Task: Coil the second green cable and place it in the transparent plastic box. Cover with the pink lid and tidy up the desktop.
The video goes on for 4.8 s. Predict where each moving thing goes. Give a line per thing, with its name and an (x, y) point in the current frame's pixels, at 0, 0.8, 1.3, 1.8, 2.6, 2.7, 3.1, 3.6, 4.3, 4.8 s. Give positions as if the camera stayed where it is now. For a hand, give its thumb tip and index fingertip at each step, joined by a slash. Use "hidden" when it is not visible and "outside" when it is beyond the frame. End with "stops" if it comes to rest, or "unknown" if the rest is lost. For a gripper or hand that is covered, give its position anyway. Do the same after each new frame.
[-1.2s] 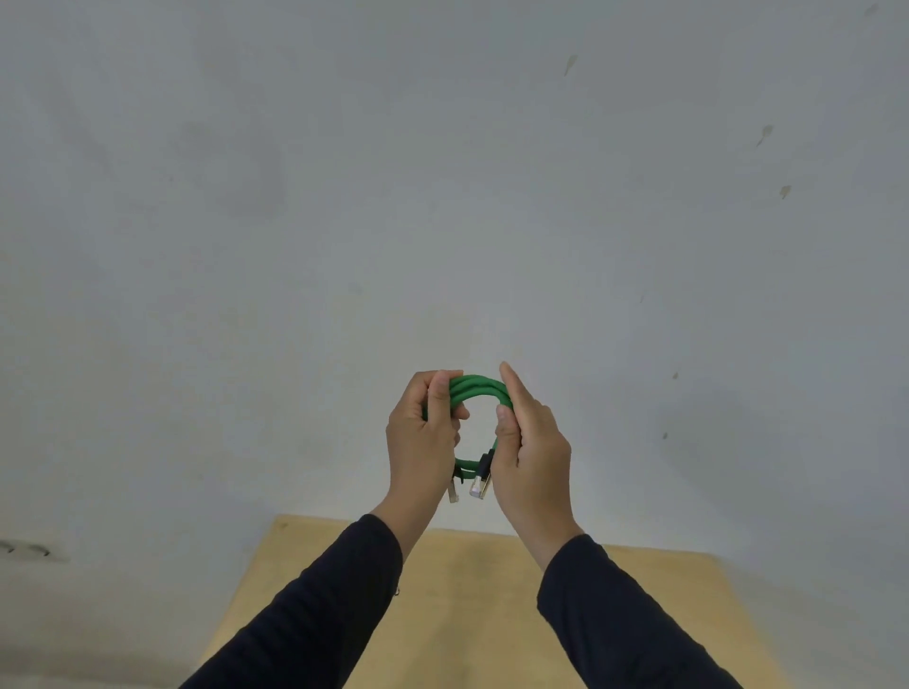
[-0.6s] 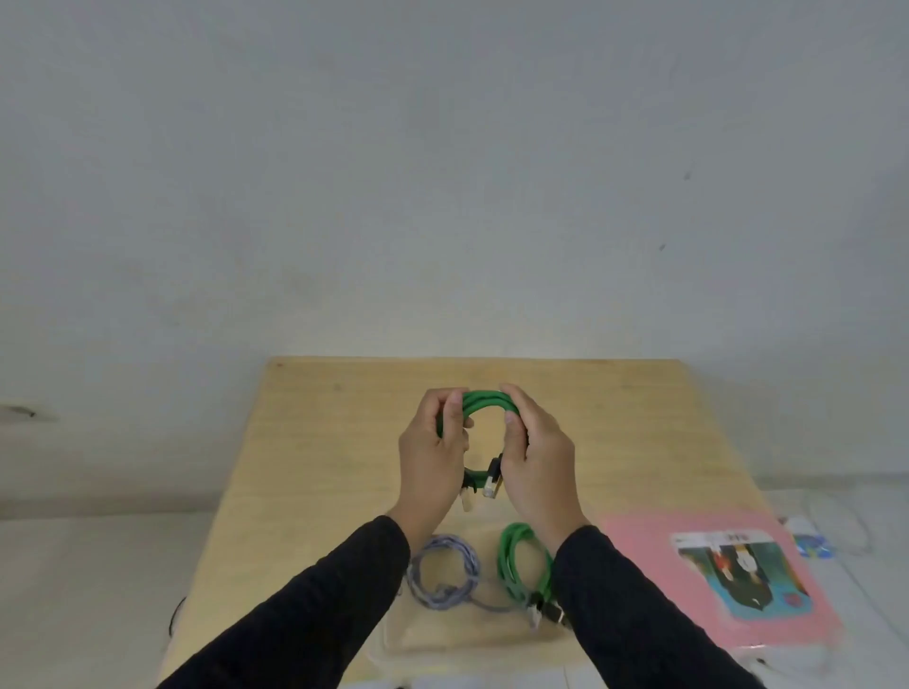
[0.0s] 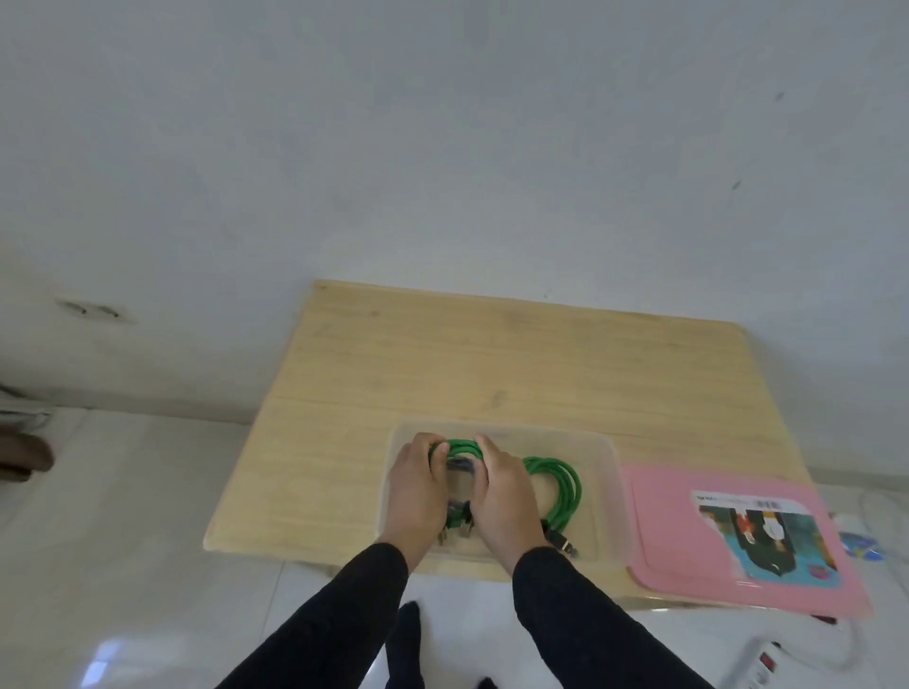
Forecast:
coiled green cable: (460, 483) (460, 492) (442, 494) (442, 494) (442, 494) (442, 494) (442, 494) hidden hidden hidden
pink lid with picture label: (741, 538) (741, 538) (741, 538) (741, 538) (751, 530) (762, 516) (784, 461) (526, 487) (501, 489) (499, 471)
transparent plastic box: (504, 497) (504, 497) (504, 497) (504, 497) (504, 497) (504, 497) (504, 497) (504, 497) (504, 497) (497, 534)
left hand: (439, 440)/(448, 445) (454, 468)/(450, 462) (576, 455)/(561, 443) (700, 571)/(693, 538) (678, 529)/(659, 499) (689, 519)/(671, 488) (686, 457)/(666, 420) (421, 486)/(401, 446) (405, 491)/(393, 456) (399, 473)/(397, 441)
right hand: (473, 456)/(477, 429) (474, 489)/(479, 465) (601, 460)/(604, 433) (804, 549)/(806, 522) (859, 559)/(864, 534) (877, 549)/(882, 521) outside (644, 518)/(654, 483) (602, 514)/(613, 484) (598, 491)/(609, 458)

